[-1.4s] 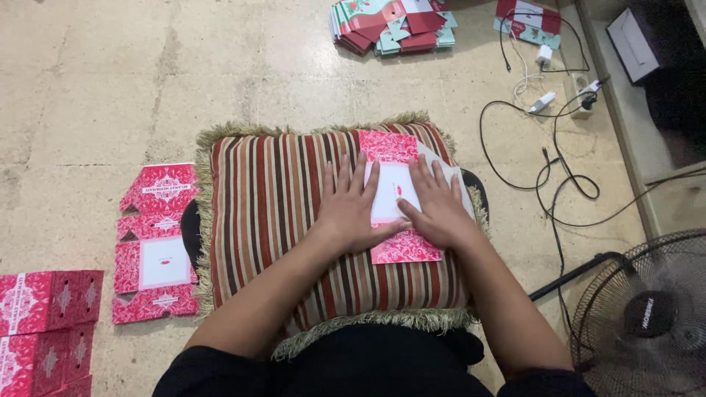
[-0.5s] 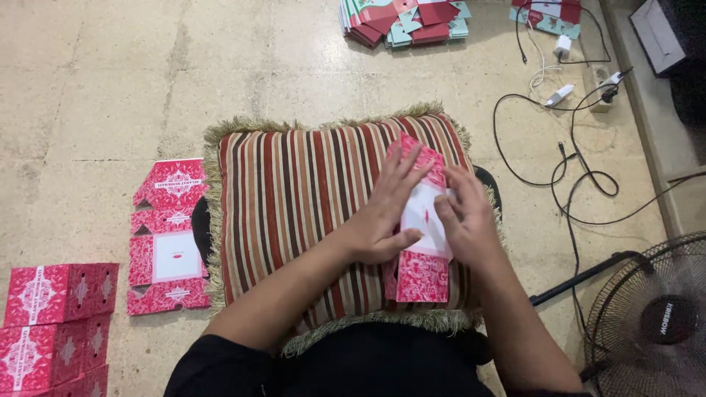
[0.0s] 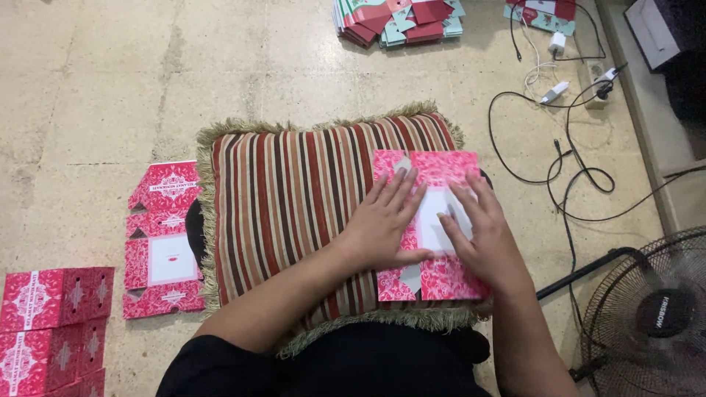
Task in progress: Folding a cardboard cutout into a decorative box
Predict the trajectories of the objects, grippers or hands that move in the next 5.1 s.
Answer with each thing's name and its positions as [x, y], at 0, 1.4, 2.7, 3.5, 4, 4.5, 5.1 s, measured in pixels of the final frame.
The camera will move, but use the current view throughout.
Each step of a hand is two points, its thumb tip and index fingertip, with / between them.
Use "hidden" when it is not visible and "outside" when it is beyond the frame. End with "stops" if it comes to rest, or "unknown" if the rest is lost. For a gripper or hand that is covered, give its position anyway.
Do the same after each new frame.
pink patterned cardboard box cutout: [432, 225] [415, 210] [420, 202] [418, 213] [394, 213] [329, 213] [337, 195]
left hand: [438, 262]/[427, 187] [414, 273]/[380, 186] [419, 341]/[401, 259] [396, 270]/[369, 209] [347, 211]/[372, 207] [197, 241]/[190, 175] [253, 245]/[252, 214]
right hand: [442, 219]/[449, 185] [395, 240]/[409, 188] [410, 215]/[412, 176] [445, 221]/[460, 191] [436, 217]/[413, 204] [384, 240]/[387, 210] [394, 293]/[385, 211]

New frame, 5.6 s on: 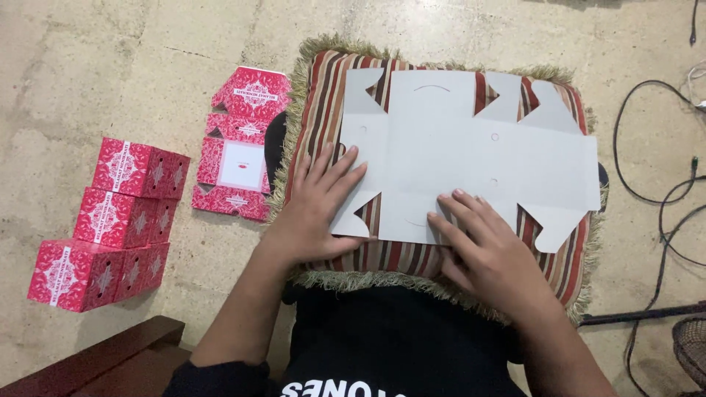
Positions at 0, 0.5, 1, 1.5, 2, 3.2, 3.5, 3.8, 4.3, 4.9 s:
pink patterned cardboard box cutout: [455, 158] [459, 148] [462, 151] [474, 152] [475, 152] [487, 134] [486, 147] [467, 183] [472, 182] [466, 173]
left hand: [361, 243]/[367, 166] [373, 226]/[365, 192] [411, 186]/[407, 155] [441, 202]/[436, 184] [434, 195]/[426, 188] [471, 220]/[476, 190] [400, 109]/[387, 63] [403, 166]/[409, 138] [401, 181]/[412, 158] [410, 240]/[447, 223]
right hand: [444, 248]/[430, 216] [474, 189]/[478, 176] [464, 184]/[469, 175] [464, 193]/[469, 178] [517, 240]/[522, 210] [471, 220]/[500, 179] [470, 262]/[490, 214] [571, 259]/[533, 209] [465, 297]/[489, 233] [459, 283]/[499, 244]

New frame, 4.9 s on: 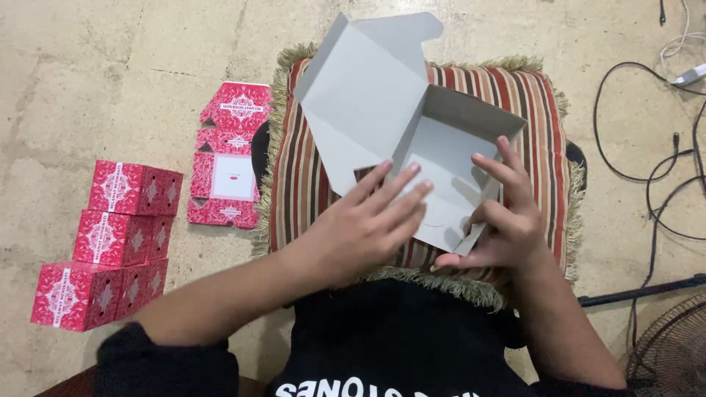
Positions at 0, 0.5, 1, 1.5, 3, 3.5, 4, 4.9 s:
pink patterned cardboard box cutout: [436, 160] [433, 133] [434, 122] [438, 120] [435, 116] [434, 117] [441, 124] [440, 152]
left hand: [389, 229]/[422, 209] [401, 188]/[397, 180] [405, 163]/[396, 158] [434, 160]/[439, 155] [408, 154]/[402, 153] [429, 159]/[434, 141] [418, 165]/[430, 158] [401, 253]/[413, 120]
right hand: [439, 266]/[474, 225] [454, 236]/[472, 190] [461, 216]/[463, 194] [483, 162]/[507, 163] [461, 168]/[457, 163] [459, 169]/[457, 161] [482, 183]/[495, 151] [507, 125]/[500, 106]

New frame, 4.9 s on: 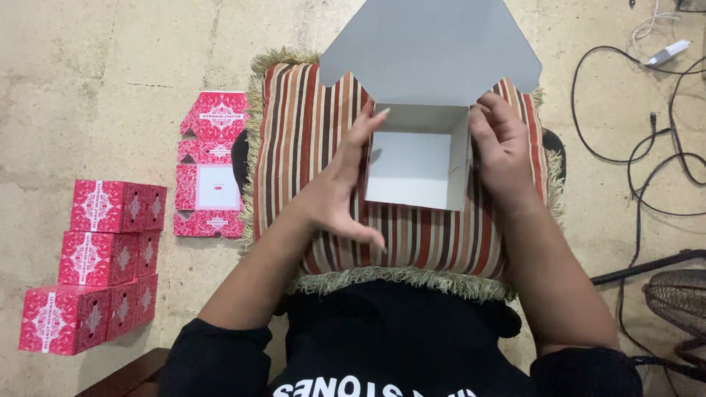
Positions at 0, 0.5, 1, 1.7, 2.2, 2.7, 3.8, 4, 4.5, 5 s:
pink patterned cardboard box cutout: [417, 149] [420, 160] [420, 160] [421, 164] [424, 177] [424, 173] [426, 157] [425, 153] [415, 153] [412, 148]
left hand: [382, 253]/[384, 120] [390, 235]/[368, 111] [389, 232]/[313, 98] [348, 166]/[373, 101] [352, 162]/[360, 140] [433, 247]/[367, 128] [406, 180]/[395, 107] [405, 173]/[395, 105] [404, 155]/[373, 88] [409, 152]/[363, 87]
right hand: [482, 118]/[474, 100] [490, 124]/[488, 97] [486, 148]/[520, 87] [543, 100]/[498, 60] [495, 132]/[492, 131] [474, 126]/[462, 107] [459, 154]/[514, 71] [442, 144]/[495, 64] [432, 189]/[435, 106] [402, 231]/[463, 106]

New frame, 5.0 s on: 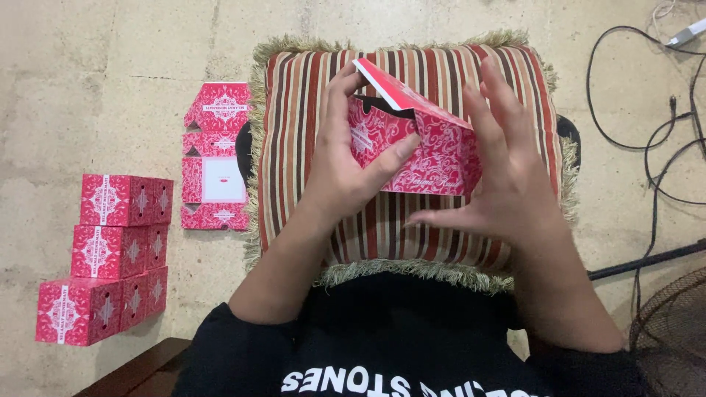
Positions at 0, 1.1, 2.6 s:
pink patterned cardboard box cutout: [415, 138] [437, 143] [477, 157]
left hand: [411, 142]/[363, 74] [455, 189]/[389, 82] [457, 168]/[427, 121]
right hand: [405, 224]/[469, 92] [413, 191]/[454, 113] [471, 178]/[504, 97]

